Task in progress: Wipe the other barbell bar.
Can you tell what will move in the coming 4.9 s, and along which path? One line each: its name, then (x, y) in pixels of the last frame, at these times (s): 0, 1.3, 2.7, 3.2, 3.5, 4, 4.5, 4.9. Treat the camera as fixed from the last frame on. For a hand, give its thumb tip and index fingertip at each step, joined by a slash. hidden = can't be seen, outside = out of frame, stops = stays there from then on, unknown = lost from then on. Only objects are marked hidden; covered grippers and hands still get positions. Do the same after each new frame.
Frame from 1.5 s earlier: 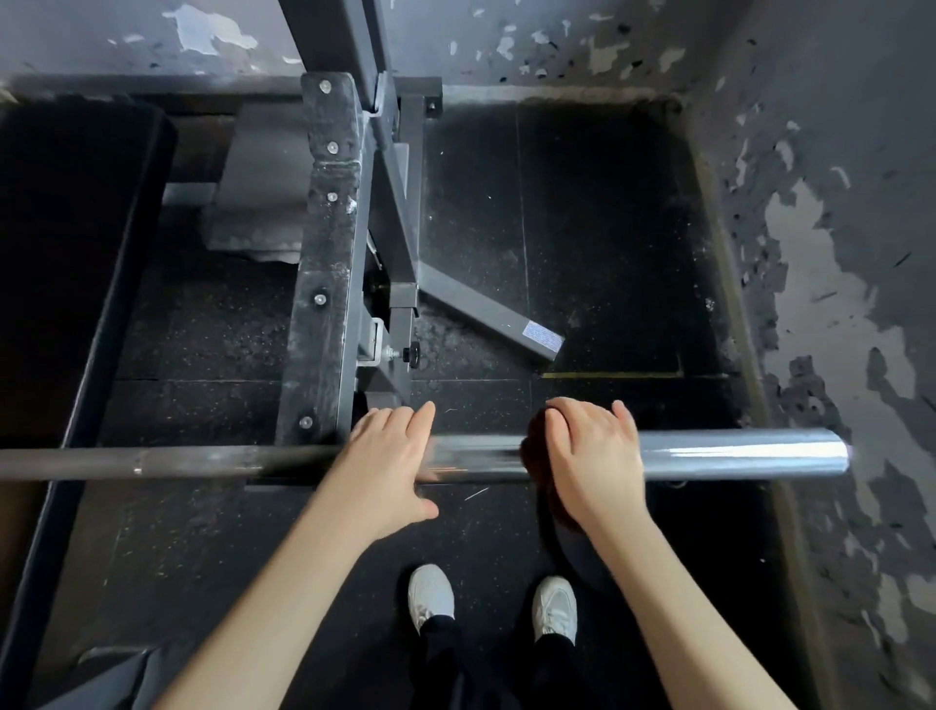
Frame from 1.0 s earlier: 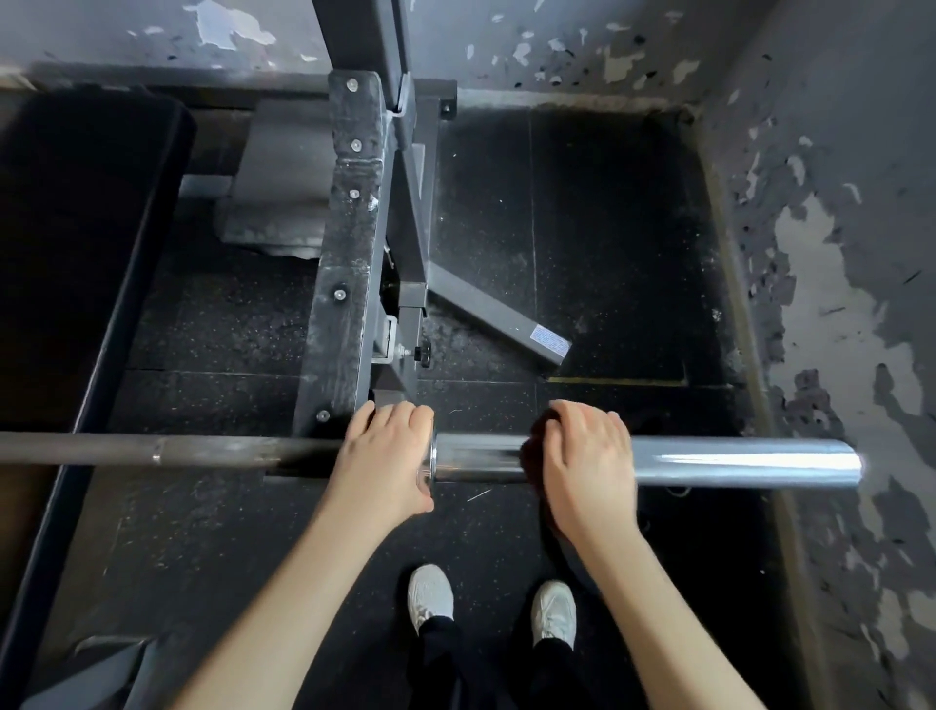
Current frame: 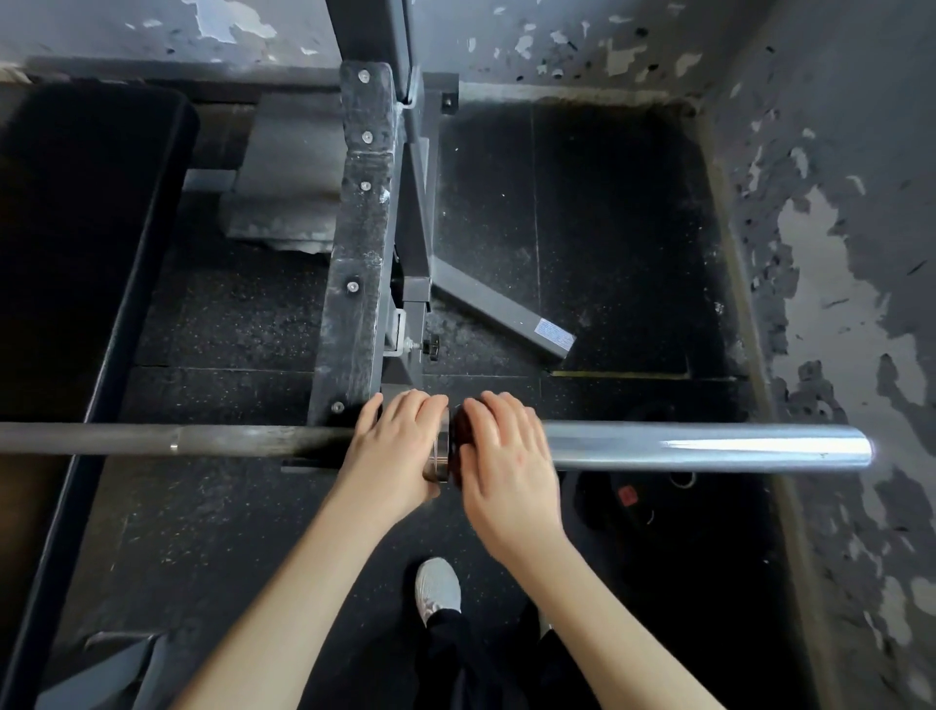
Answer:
dark red cloth: (464, 432) (597, 469) (781, 462) (801, 449) (700, 448) (626, 453) (500, 438) (454, 437)
left hand: (431, 464)/(446, 387) (486, 434)/(492, 386) (567, 445)/(566, 410) (551, 470)/(557, 431) (547, 484)/(554, 436) (467, 456)/(450, 397) (422, 472)/(430, 416) (407, 480)/(428, 425)
right hand: (477, 445)/(477, 412) (621, 461)/(617, 418) (825, 436)/(794, 410) (810, 439)/(809, 411) (713, 445)/(710, 410) (606, 487)/(645, 411) (518, 482)/(523, 407) (479, 474)/(482, 417)

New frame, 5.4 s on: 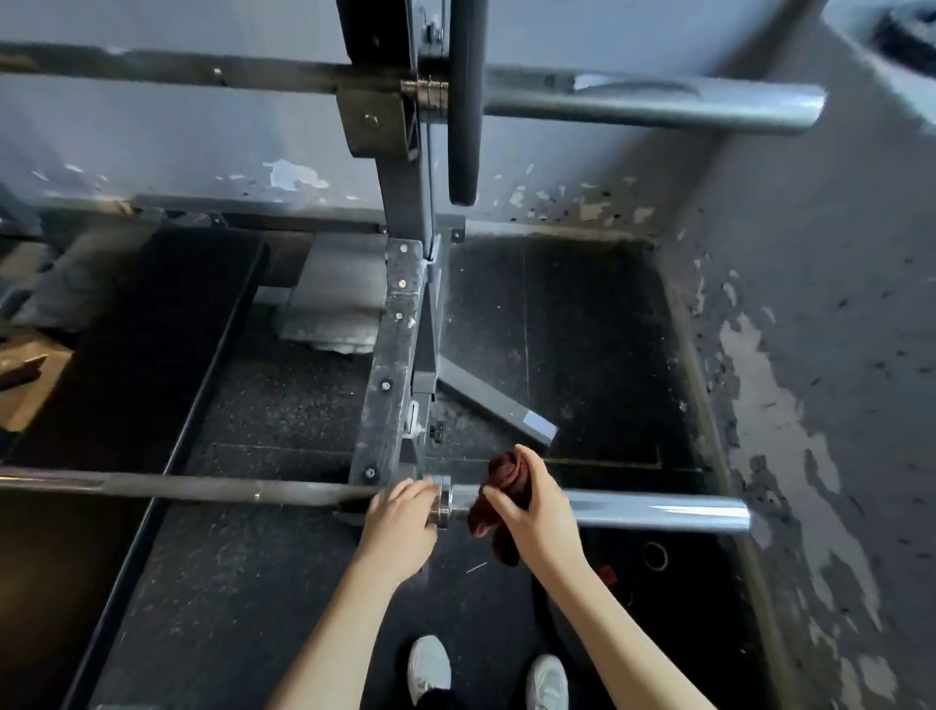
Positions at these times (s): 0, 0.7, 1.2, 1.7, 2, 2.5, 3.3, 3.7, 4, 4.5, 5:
dark red cloth: (500, 498) (575, 304) (577, 117) (500, 95) (524, 84) (521, 71) (562, 80) (601, 75) (588, 95) outside (604, 78)
left hand: (430, 513)/(439, 468) (473, 254)/(471, 203) (497, 11)/outside outside outside outside outside outside outside stops
right hand: (482, 488)/(506, 447) (577, 281)/(593, 251) (580, 102)/(590, 59) (500, 95)/(498, 72) (523, 95)/(532, 68) (518, 85)/(524, 73) (560, 86)/(571, 73) (588, 64)/(602, 84) (603, 24)/(607, 60) outside (595, 61)/(598, 72)

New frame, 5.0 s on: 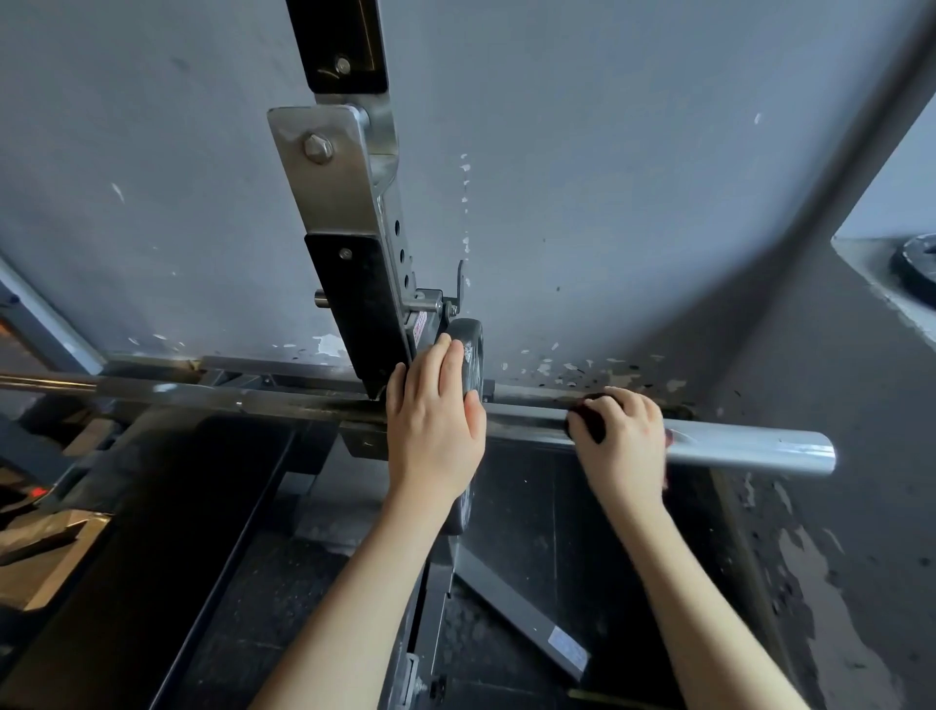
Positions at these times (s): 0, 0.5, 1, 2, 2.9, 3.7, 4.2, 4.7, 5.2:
dark red cloth: (592, 422) (573, 410) (502, 404) (524, 423) (662, 433) (679, 435) (731, 434) (755, 437) (768, 430)
left hand: (465, 390)/(452, 346) (465, 390)/(453, 347) (464, 381)/(454, 346) (471, 382)/(453, 345) (556, 459)/(559, 403) (596, 443)/(578, 421) (602, 458)/(588, 434) (597, 448)/(591, 425) (576, 477)/(578, 435)
right hand: (582, 410)/(587, 410) (560, 421)/(569, 405) (488, 431)/(493, 398) (532, 445)/(534, 411) (672, 452)/(671, 421) (684, 448)/(684, 424) (743, 450)/(735, 430) (772, 441)/(763, 427) (799, 417)/(779, 415)

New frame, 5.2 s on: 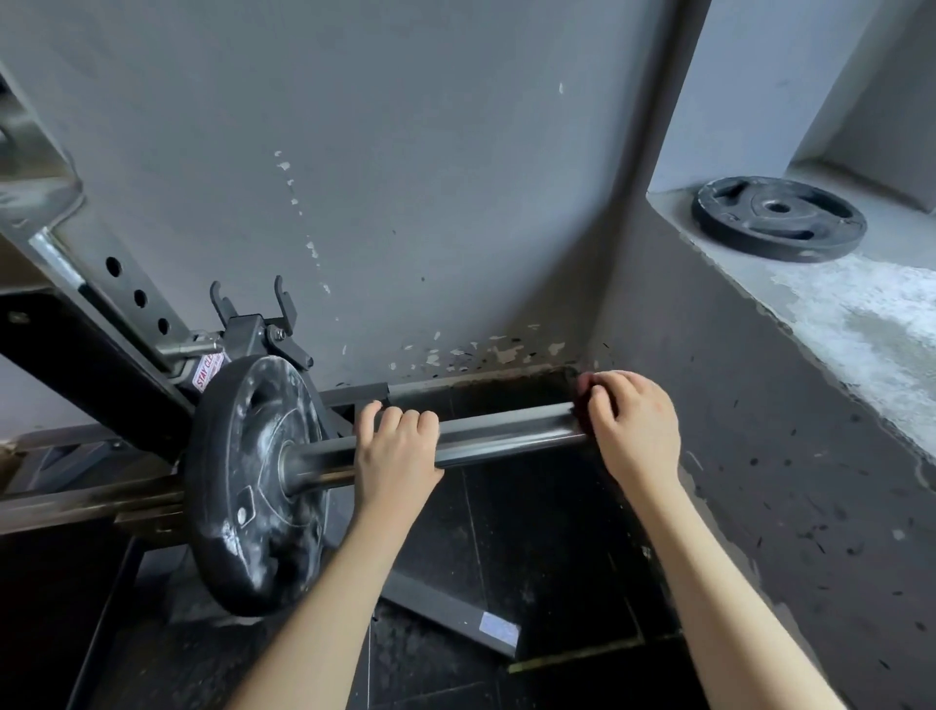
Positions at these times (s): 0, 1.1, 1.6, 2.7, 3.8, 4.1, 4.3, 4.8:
dark red cloth: (585, 403) (544, 413) (550, 405) (438, 437) (318, 458) (321, 458) (430, 432) (427, 425)
left hand: (424, 494)/(414, 452) (419, 468)/(389, 440) (415, 466)/(388, 437) (298, 436)/(294, 413) (219, 411)/(232, 376) (224, 414)/(233, 380) (231, 415)/(235, 385) (242, 420)/(239, 389)
right hand: (605, 386)/(595, 384) (554, 411)/(548, 393) (560, 391)/(555, 390) (448, 438)/(451, 418) (332, 471)/(328, 440) (324, 486)/(326, 460) (435, 416)/(437, 415) (423, 427)/(435, 419)

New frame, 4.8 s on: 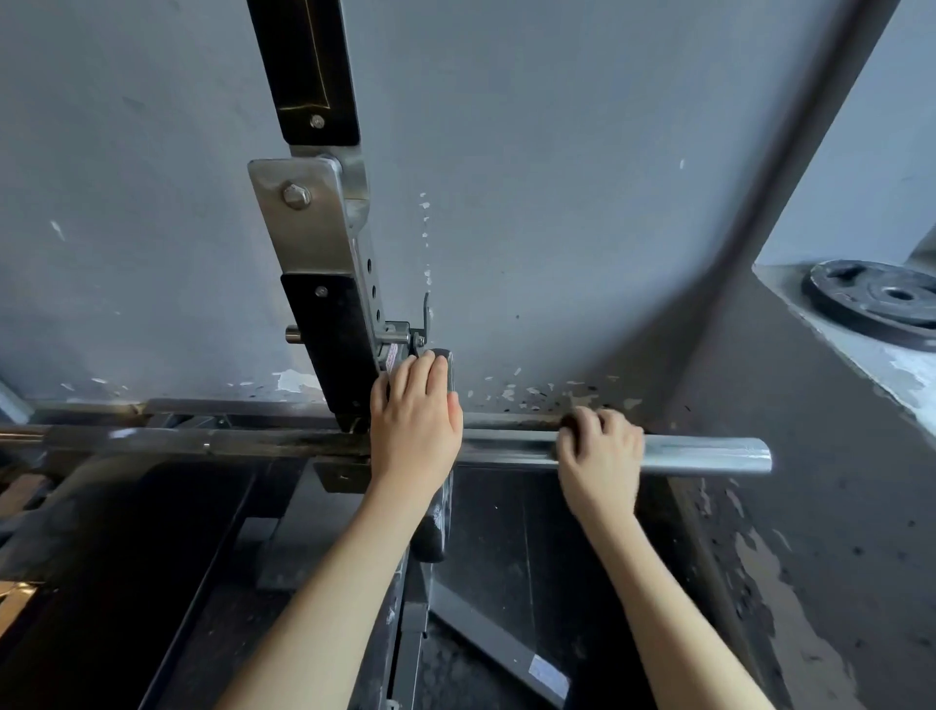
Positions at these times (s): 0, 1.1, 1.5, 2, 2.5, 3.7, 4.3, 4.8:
dark red cloth: (570, 432) (686, 429) (710, 430) (670, 453) (647, 454) (589, 447) (545, 453) (475, 454)
left hand: (449, 393)/(437, 371) (571, 470)/(550, 402) (570, 476)/(550, 455) (556, 493)/(546, 455) (547, 498)/(540, 453) (486, 393)/(466, 380) (432, 383)/(442, 362) (426, 388)/(443, 365)
right hand: (571, 431)/(574, 428) (679, 438)/(669, 434) (716, 435)/(705, 429) (678, 433)/(666, 430) (647, 449)/(646, 436) (591, 449)/(596, 432) (548, 414)/(552, 429) (477, 449)/(478, 433)

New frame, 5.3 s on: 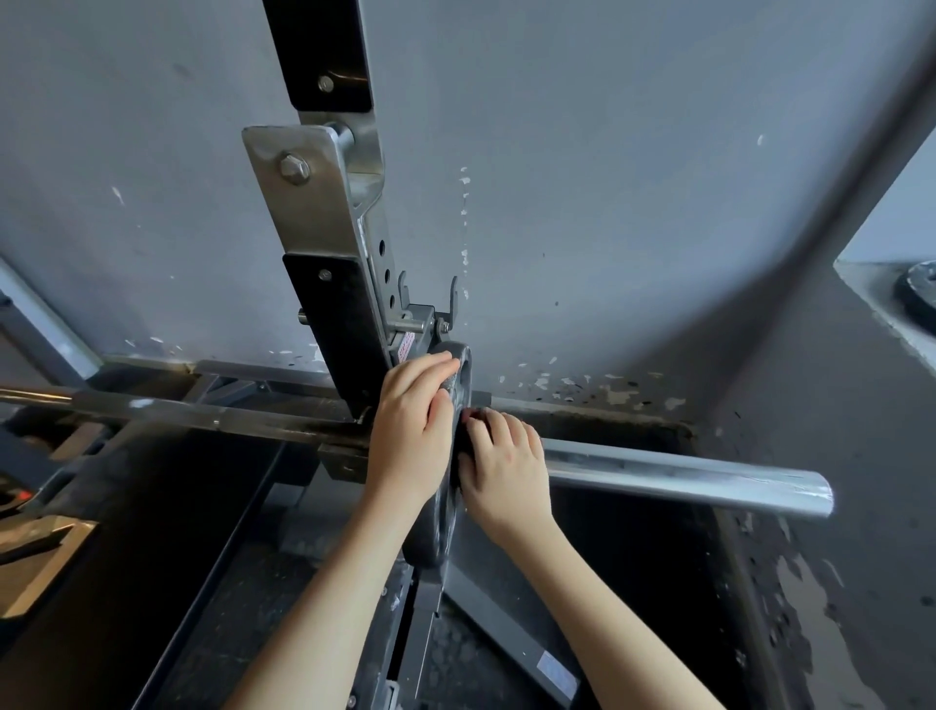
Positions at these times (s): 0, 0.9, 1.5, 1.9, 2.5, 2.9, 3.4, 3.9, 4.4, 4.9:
dark red cloth: (467, 436) (545, 472) (572, 452) (610, 457) (704, 490) (744, 497) (751, 503) (770, 486) (621, 637) outside
left hand: (430, 387)/(453, 362) (445, 390)/(456, 363) (457, 404)/(452, 371) (491, 447)/(478, 403) (553, 472)/(559, 416) (529, 499)/(539, 448) (550, 474)/(549, 421) (551, 485)/(548, 425) (451, 622)/(471, 553) outside
right hand: (471, 459)/(474, 434) (545, 460)/(554, 434) (562, 461)/(577, 438) (604, 468)/(615, 444) (707, 474)/(713, 452) (755, 477)/(751, 457) (775, 478)/(772, 458) (761, 537)/(764, 491) (631, 621)/(634, 568) outside

